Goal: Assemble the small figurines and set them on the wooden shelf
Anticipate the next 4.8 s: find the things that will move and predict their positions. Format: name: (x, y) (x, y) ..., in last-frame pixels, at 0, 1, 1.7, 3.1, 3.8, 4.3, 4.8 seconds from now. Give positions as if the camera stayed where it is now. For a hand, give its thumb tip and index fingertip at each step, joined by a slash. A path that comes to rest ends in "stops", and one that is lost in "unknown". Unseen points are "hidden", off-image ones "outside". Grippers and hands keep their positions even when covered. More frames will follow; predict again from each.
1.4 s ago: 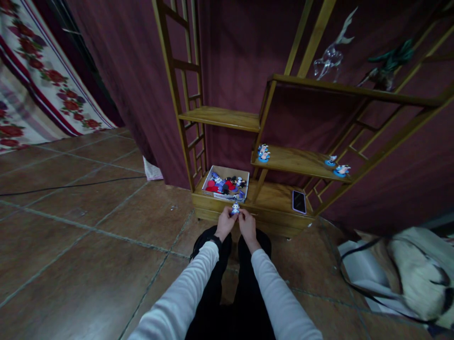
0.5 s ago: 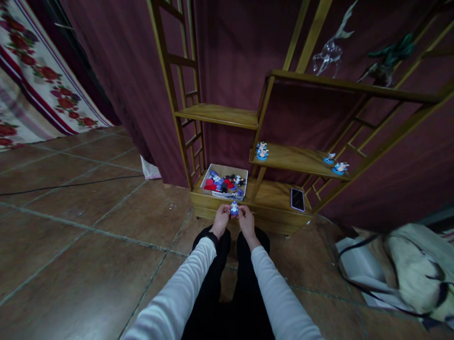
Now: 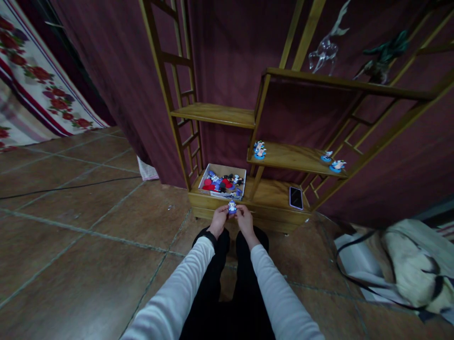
white duck figurine on a purple base: (232, 207) (232, 208) (231, 210) (233, 211) (231, 208) (235, 208) (241, 209)

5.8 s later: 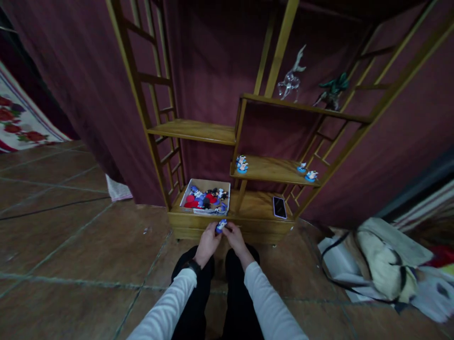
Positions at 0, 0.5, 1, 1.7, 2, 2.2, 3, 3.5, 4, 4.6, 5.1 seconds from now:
white duck figurine on a purple base: (221, 226) (223, 223) (227, 224) (226, 227) (246, 203) (270, 166) (253, 161) stops
left hand: (221, 233)/(222, 225) (229, 230)/(225, 230) (231, 232)/(228, 226) (229, 236)/(226, 227) (224, 228)/(222, 222) (223, 226)/(222, 223) (223, 226)/(222, 225) (220, 225)/(219, 224) (219, 224)/(220, 224) (201, 217)/(199, 218) (191, 194)/(187, 190)
right hand: (223, 229)/(221, 227) (227, 223)/(226, 229) (233, 225)/(231, 226) (225, 229)/(225, 223) (247, 203)/(246, 198) (269, 166)/(270, 162) (252, 164)/(252, 160) (254, 164)/(254, 162) (251, 166)/(253, 160) (249, 207)/(248, 205) (224, 199)/(220, 199)

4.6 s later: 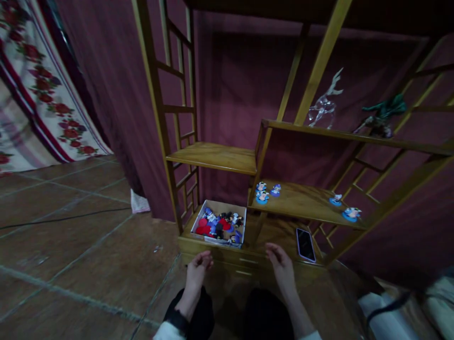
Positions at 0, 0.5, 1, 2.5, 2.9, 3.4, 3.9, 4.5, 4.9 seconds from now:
round purple figurine base: hidden hidden hidden (208, 212) (208, 213) (210, 213) (219, 215) (230, 220) (229, 220)
left hand: (213, 255)/(210, 253) (204, 220)/(201, 216) (200, 214)/(198, 210) (208, 216)/(205, 211) (208, 215)/(206, 210) (209, 215)/(207, 210) (217, 218)/(217, 213) (229, 220)/(229, 217) (229, 218)/(229, 219)
right hand: (271, 250)/(268, 246) (240, 229)/(235, 228) (235, 232)/(236, 234) (238, 219)/(236, 217) (237, 220)/(235, 216) (235, 220)/(233, 218) (235, 217)/(235, 218) stops

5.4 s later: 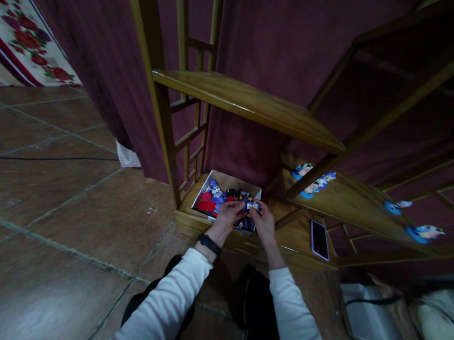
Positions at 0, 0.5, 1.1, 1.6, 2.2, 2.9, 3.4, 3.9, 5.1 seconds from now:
white and purple duck figurine: (253, 205) (254, 206) (249, 208) (247, 208) (244, 207) (244, 252) (239, 269) (244, 289) (241, 274)
round purple figurine base: (246, 205) (246, 206) (244, 209) (243, 209) (241, 210) (242, 262) (237, 282) (240, 293) (238, 284)
left hand: (247, 203)/(244, 206) (246, 202)/(244, 206) (244, 204)/(240, 208) (243, 204)/(239, 207) (240, 210)/(237, 207) (239, 255)/(239, 250) (238, 276)/(237, 269) (240, 293)/(238, 276) (240, 282)/(238, 270)
right hand: (251, 208)/(253, 200) (252, 209)/(253, 199) (249, 211)/(246, 203) (246, 210)/(243, 201) (245, 212)/(249, 196) (253, 267)/(249, 255) (243, 283)/(245, 275) (254, 297)/(256, 283) (244, 290)/(242, 272)

